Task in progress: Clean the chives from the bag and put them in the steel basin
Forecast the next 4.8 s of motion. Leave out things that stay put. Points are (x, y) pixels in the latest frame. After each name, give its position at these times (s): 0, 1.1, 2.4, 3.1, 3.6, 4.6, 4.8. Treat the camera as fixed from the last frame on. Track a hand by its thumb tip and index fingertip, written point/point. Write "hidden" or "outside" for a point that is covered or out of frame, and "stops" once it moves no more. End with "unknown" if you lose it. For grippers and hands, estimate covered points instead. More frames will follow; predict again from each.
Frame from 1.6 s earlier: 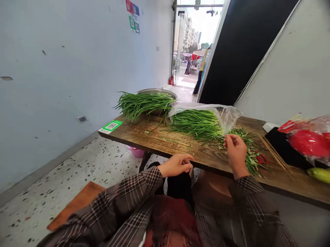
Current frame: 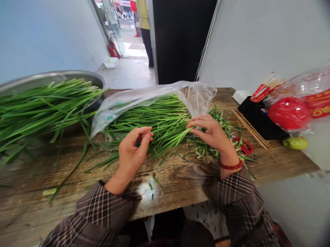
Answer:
small bunch of green chives: (174, 141) (158, 157) (134, 135) (155, 139) (149, 141) (153, 144) (155, 145)
left hand: (149, 135)/(151, 130) (168, 147)/(175, 148) (143, 130)/(144, 131) (156, 141)/(160, 144) (156, 140)/(155, 148) (159, 143)/(157, 150) (162, 144)/(162, 148)
right hand: (190, 131)/(186, 130) (169, 136)/(168, 128) (189, 127)/(184, 121) (162, 143)/(161, 142) (180, 123)/(174, 127) (166, 139)/(165, 138) (165, 139)/(165, 141)

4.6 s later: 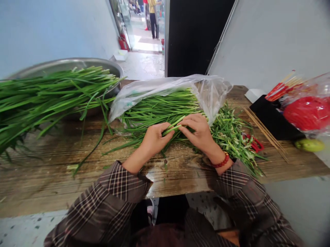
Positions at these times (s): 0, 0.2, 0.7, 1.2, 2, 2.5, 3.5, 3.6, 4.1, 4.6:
small bunch of green chives: (167, 131) (169, 132) (164, 124) (167, 130) (161, 125) (149, 118) (166, 127) (167, 129) (172, 128) (165, 124)
left hand: (173, 131)/(170, 137) (176, 132)/(175, 136) (170, 125)/(166, 132) (174, 129)/(170, 139) (170, 124)/(170, 128) (157, 114)/(159, 117) (175, 127)/(177, 127) (177, 128)/(179, 129) (176, 132)/(175, 141) (171, 127)/(166, 134)
right hand: (180, 127)/(179, 127) (180, 128)/(179, 130) (201, 113)/(196, 123) (181, 130)/(180, 130) (202, 120)/(202, 133) (187, 129)/(185, 126) (186, 124)/(185, 124) (186, 124)/(183, 122) (180, 130)/(182, 110) (202, 114)/(198, 108)

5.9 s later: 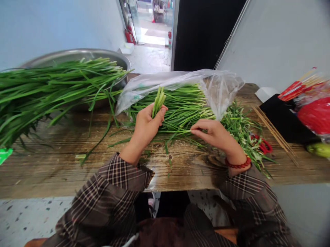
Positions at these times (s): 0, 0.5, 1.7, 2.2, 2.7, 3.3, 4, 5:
small bunch of green chives: (157, 108) (150, 104) (157, 108) (164, 111) (177, 121) (174, 119) (168, 115) (162, 113)
left hand: (166, 109)/(167, 111) (161, 105)/(165, 106) (165, 111)/(165, 110) (173, 115)/(173, 116) (189, 129)/(185, 130) (185, 123)/(183, 126) (180, 118)/(178, 117) (176, 118)/(174, 123)
right hand: (191, 132)/(190, 135) (200, 121)/(195, 122) (180, 131)/(178, 128) (205, 112)/(201, 115) (195, 119)/(190, 122) (208, 120)/(203, 123) (219, 113)/(213, 115) (221, 105)/(218, 110)

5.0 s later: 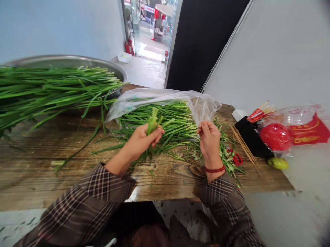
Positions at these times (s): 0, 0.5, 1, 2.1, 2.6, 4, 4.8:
small bunch of green chives: (152, 126) (146, 110) (163, 127) (146, 122) (154, 123) (171, 137) (156, 123)
left hand: (164, 131)/(162, 135) (149, 116)/(151, 114) (168, 130)/(164, 134) (158, 122)/(158, 127) (165, 125)/(163, 129) (173, 143)/(172, 146) (163, 128)/(159, 130)
right hand: (201, 123)/(200, 126) (191, 128)/(189, 129) (179, 152)/(178, 155) (196, 127)/(191, 125) (192, 131)/(190, 132) (183, 136)/(182, 138) (188, 143)/(190, 146)

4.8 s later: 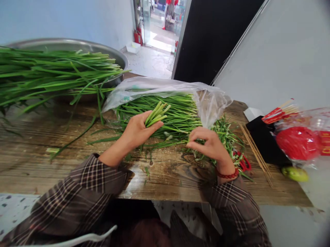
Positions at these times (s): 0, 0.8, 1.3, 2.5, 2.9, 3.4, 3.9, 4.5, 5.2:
small bunch of green chives: (154, 117) (164, 127) (168, 132) (168, 130) (166, 128) (148, 113) (158, 119) (156, 119) (169, 137)
left hand: (162, 122)/(158, 124) (170, 131)/(168, 133) (172, 139)/(172, 140) (170, 137)/(166, 138) (169, 134)/(163, 138) (153, 116)/(152, 115) (164, 125)/(162, 125) (167, 123)/(166, 124) (176, 142)/(176, 142)
right hand: (188, 141)/(191, 145) (187, 130)/(184, 134) (182, 133)/(180, 132) (191, 126)/(188, 130) (187, 133)/(188, 128) (182, 141)/(179, 140) (199, 126)/(195, 125) (190, 131)/(189, 134) (187, 132)/(185, 135)

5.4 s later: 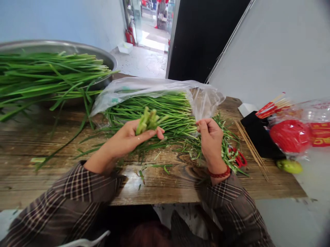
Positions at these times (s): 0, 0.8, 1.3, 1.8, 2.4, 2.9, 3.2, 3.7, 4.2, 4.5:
small bunch of green chives: (146, 124) (138, 117) (159, 135) (156, 130) (160, 138) (151, 129) (144, 121) (146, 122) stops
left hand: (158, 132)/(160, 138) (147, 119)/(148, 118) (162, 137)/(162, 139) (161, 134)/(156, 138) (160, 140)/(161, 142) (155, 130)/(156, 128) (153, 124)/(152, 121) (155, 125)/(153, 125) stops
right hand: (200, 122)/(194, 127) (189, 122)/(185, 121) (180, 131)/(176, 131) (187, 127)/(184, 127) (174, 133)/(173, 137) (200, 120)/(194, 130) (183, 135)/(178, 137) (186, 129)/(187, 127) (192, 124)/(190, 122) (187, 127)/(185, 127)

